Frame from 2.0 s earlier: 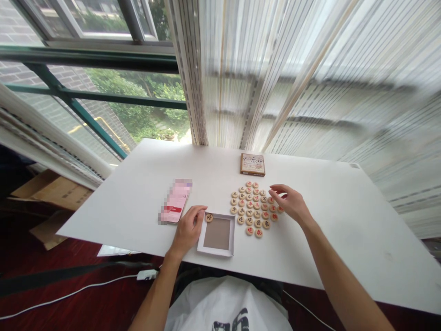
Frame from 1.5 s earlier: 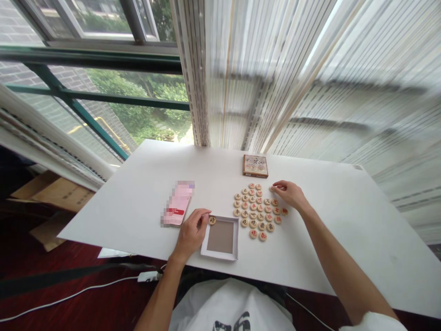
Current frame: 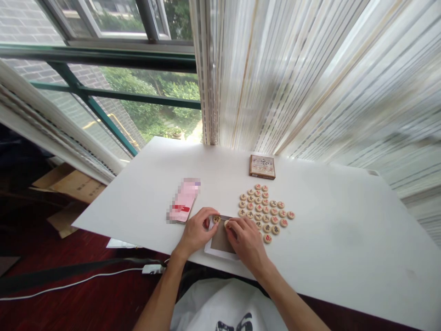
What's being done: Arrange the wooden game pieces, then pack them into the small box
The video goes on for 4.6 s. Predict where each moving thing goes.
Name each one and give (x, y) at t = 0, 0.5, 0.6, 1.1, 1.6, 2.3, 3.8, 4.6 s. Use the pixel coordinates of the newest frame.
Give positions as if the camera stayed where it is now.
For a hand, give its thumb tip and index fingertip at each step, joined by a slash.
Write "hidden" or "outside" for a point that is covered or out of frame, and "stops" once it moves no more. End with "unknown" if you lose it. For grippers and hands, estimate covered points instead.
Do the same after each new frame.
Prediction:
left hand: (217, 222)/(220, 216) (216, 223)/(220, 215) (216, 223)/(220, 215) (216, 223)/(220, 216) (215, 223)/(220, 216) (217, 225)/(220, 214) (223, 225)/(226, 215) (214, 211)/(218, 209)
right hand: (229, 228)/(226, 227) (226, 225)/(222, 224) (226, 225)/(222, 225) (227, 226)/(223, 223) (227, 225)/(224, 225) (229, 229)/(223, 226) (302, 238)/(298, 233) (281, 240)/(278, 226)

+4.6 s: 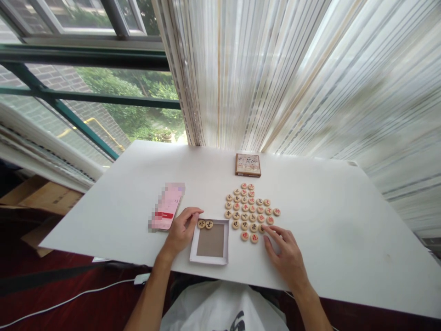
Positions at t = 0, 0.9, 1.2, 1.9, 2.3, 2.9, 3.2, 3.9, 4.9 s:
round wooden chess piece: (262, 228) (240, 231) (229, 231) (228, 236) (233, 237) (242, 237) (235, 231) (224, 228) (218, 231)
small white open box: (210, 242) (210, 242) (210, 242) (210, 242) (210, 242) (210, 243) (210, 247) (210, 251) (210, 251)
left hand: (198, 215)/(203, 213) (234, 232)/(235, 225) (228, 232)/(228, 226) (228, 242)/(231, 227) (206, 230)/(209, 218) (208, 229)/(215, 221) (208, 234)/(214, 223) (198, 236)/(213, 219) (208, 233)/(214, 223)
right hand: (267, 239)/(263, 225) (242, 237)/(241, 225) (234, 240)/(229, 228) (232, 244)/(229, 231) (237, 243)/(233, 233) (244, 242)/(244, 233) (237, 236)/(236, 228) (226, 234)/(222, 222) (222, 236)/(217, 228)

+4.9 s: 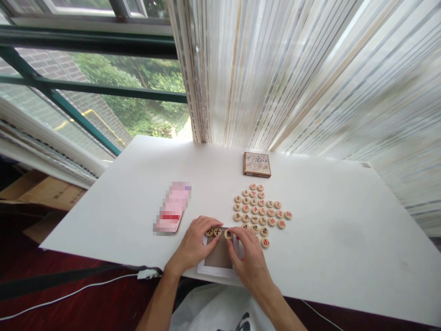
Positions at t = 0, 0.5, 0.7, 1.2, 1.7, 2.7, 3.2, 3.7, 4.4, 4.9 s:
left hand: (217, 236)/(223, 226) (216, 234)/(222, 226) (216, 235)/(223, 227) (216, 235)/(223, 228) (209, 239)/(223, 225) (215, 236)/(221, 224) (208, 236)/(221, 223) (212, 236)/(222, 224) (213, 235)/(220, 222) (223, 238)/(228, 221)
right hand: (233, 241)/(228, 232) (227, 239)/(223, 235) (227, 238)/(222, 235) (229, 239)/(223, 236) (230, 243)/(223, 237) (231, 246)/(224, 241) (230, 245)/(224, 241) (229, 245)/(225, 241) (241, 242)/(237, 237) (292, 241)/(288, 236)

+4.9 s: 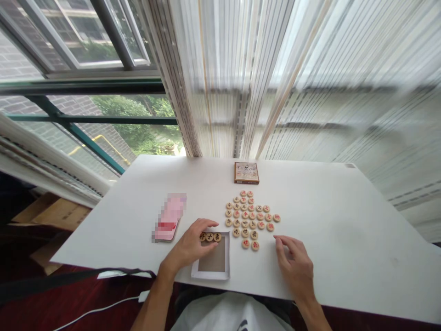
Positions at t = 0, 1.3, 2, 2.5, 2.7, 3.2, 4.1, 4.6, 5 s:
left hand: (214, 242)/(218, 226) (208, 243)/(217, 227) (202, 244)/(214, 227) (217, 208)/(223, 200) (223, 203)/(227, 197) (240, 213)/(239, 212) (247, 222)/(249, 219) (255, 227)/(253, 226) (254, 226)/(253, 225)

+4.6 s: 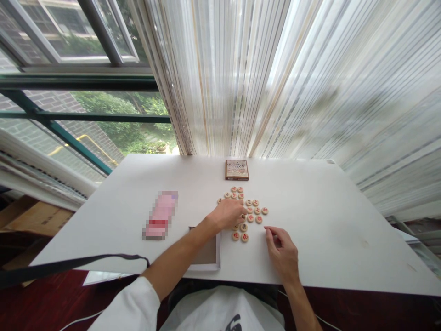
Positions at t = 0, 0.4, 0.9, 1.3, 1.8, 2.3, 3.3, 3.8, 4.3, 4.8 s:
round wooden chess piece: (243, 218) (243, 218) (243, 217) (243, 217) (246, 212) (244, 230) (225, 238) (222, 241) (230, 233) (230, 235)
left hand: (244, 220)/(242, 219) (244, 219)/(243, 218) (245, 218)/(243, 218) (245, 217)/(243, 219) (246, 218)/(248, 214) (242, 237)/(246, 229) (225, 245)/(227, 233) (220, 247)/(222, 235) (206, 238)/(208, 225) (199, 236)/(206, 226)
right hand: (268, 231)/(266, 229) (268, 231)/(266, 228) (269, 231)/(266, 229) (269, 231)/(266, 228) (269, 231)/(266, 228) (254, 236)/(252, 230) (228, 240)/(232, 236) (225, 239)/(228, 236) (230, 239)/(231, 228) (229, 240)/(229, 229)

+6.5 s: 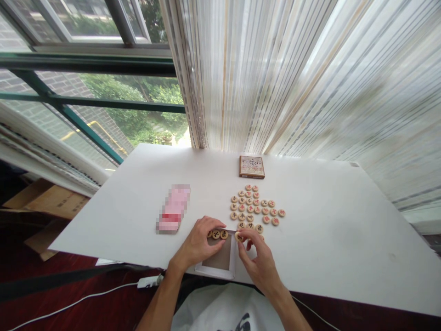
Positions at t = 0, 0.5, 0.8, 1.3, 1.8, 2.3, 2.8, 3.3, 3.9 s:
round wooden chess piece: (239, 236) (237, 239) (236, 241) (233, 240) (229, 235) (231, 243) (229, 243) (229, 243) (231, 239)
left hand: (222, 240)/(226, 229) (212, 240)/(224, 230) (216, 241)/(225, 229) (228, 242)/(229, 233) (228, 236)/(231, 232) (231, 244)/(233, 243) (229, 246)/(230, 244) (229, 247)/(233, 242) (212, 237)/(215, 222)
right hand: (241, 242)/(238, 236) (240, 246)/(236, 236) (238, 247)/(236, 237) (235, 246)/(235, 235) (240, 246)/(237, 238) (241, 247)/(238, 240) (241, 247)/(237, 241) (240, 248)/(236, 242) (237, 253)/(230, 250)

